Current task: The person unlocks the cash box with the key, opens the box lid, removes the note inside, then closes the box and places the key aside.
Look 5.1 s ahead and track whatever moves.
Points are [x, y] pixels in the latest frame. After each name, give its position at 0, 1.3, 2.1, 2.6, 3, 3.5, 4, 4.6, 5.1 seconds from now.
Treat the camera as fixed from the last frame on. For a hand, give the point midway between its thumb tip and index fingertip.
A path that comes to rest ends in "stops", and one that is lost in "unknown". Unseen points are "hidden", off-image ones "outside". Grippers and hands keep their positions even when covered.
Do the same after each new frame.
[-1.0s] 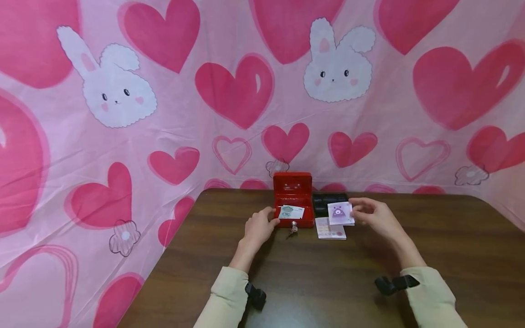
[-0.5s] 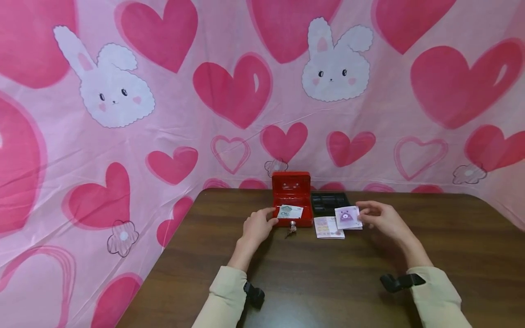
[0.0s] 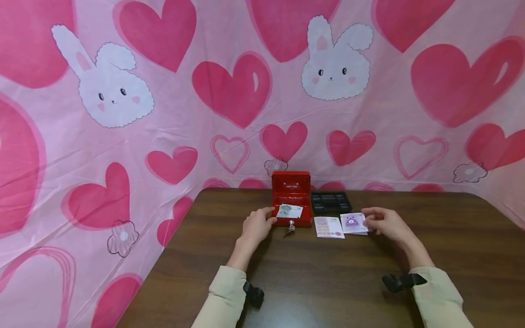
green 50 banknote: [290, 211] [290, 211] [290, 211] [289, 211] [288, 211] [288, 209] [292, 203] [303, 207] [312, 208]
right hand: [364, 219] [332, 208] [302, 206] [298, 209] [297, 211] [296, 207] [302, 198] [314, 200] [324, 203]

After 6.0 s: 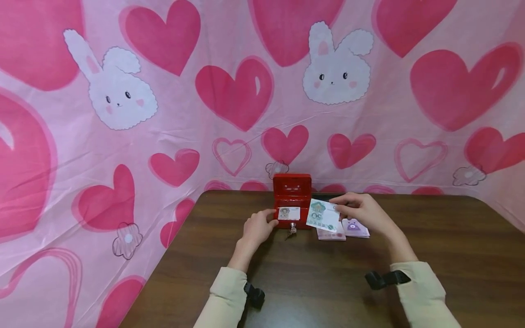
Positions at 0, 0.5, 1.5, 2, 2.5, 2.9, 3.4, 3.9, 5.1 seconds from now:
green 50 banknote: [323, 215] [332, 234] [337, 252] stops
right hand: [335, 207] [341, 223] [343, 241] [333, 224] [315, 210] [305, 211] [299, 213] [294, 213] [299, 203]

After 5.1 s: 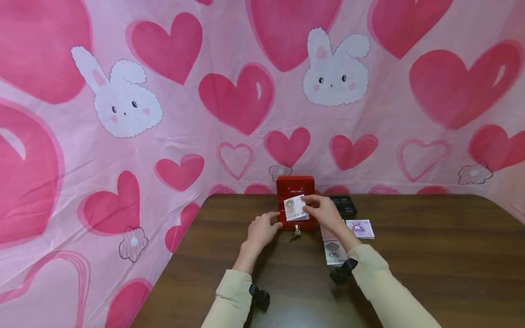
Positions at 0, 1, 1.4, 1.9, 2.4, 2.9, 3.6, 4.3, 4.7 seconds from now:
brown 20 banknote: [296, 208] [321, 212] [334, 217] [349, 228] [363, 242] [371, 252] stops
right hand: [303, 204] [330, 207] [344, 211] [359, 222] [371, 235] [380, 241] [360, 216] [356, 211] [354, 211]

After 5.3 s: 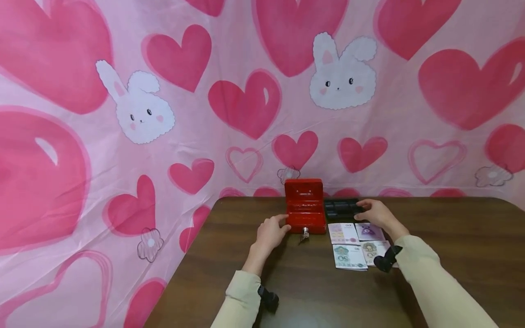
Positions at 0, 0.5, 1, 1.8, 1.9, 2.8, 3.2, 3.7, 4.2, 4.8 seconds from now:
black plastic coin tray: [344, 210] [343, 209] [347, 207] [329, 202] [325, 202] [306, 212] [304, 213] stops
left hand: [290, 223] [290, 222] [290, 223] [288, 223] [288, 224] [289, 223] [289, 224] [285, 221] [285, 193] [287, 189]
right hand: [359, 213] [359, 212] [365, 208] [348, 206] [344, 206] [320, 213] [319, 218] [320, 217] [324, 196] [321, 190]

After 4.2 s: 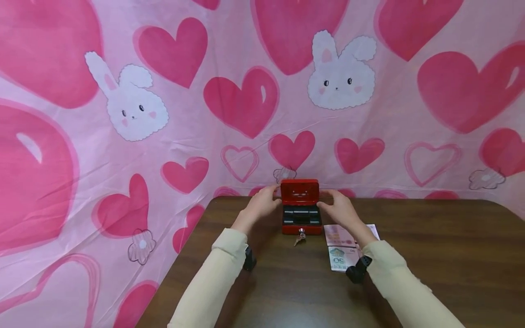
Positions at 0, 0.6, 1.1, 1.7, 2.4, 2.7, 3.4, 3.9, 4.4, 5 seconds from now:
red metal cash box: [301, 207] [301, 207] [301, 210] [302, 216] stops
left hand: [282, 193] [283, 189] [283, 194] [286, 205] [287, 214] [287, 219] stops
right hand: [321, 198] [318, 191] [320, 198] [322, 208] [320, 217] [320, 221] stops

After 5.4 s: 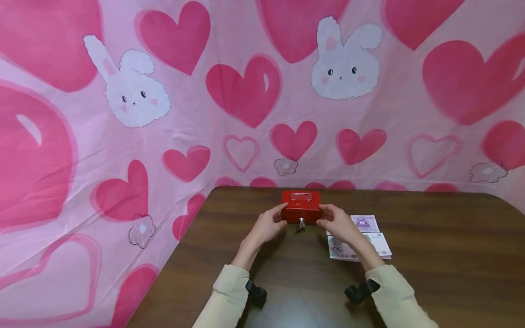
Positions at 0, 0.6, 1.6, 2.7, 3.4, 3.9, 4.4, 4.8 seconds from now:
right hand: [319, 215] [319, 213] [321, 212] [321, 208] [322, 209] [321, 206] [310, 219] [306, 227]

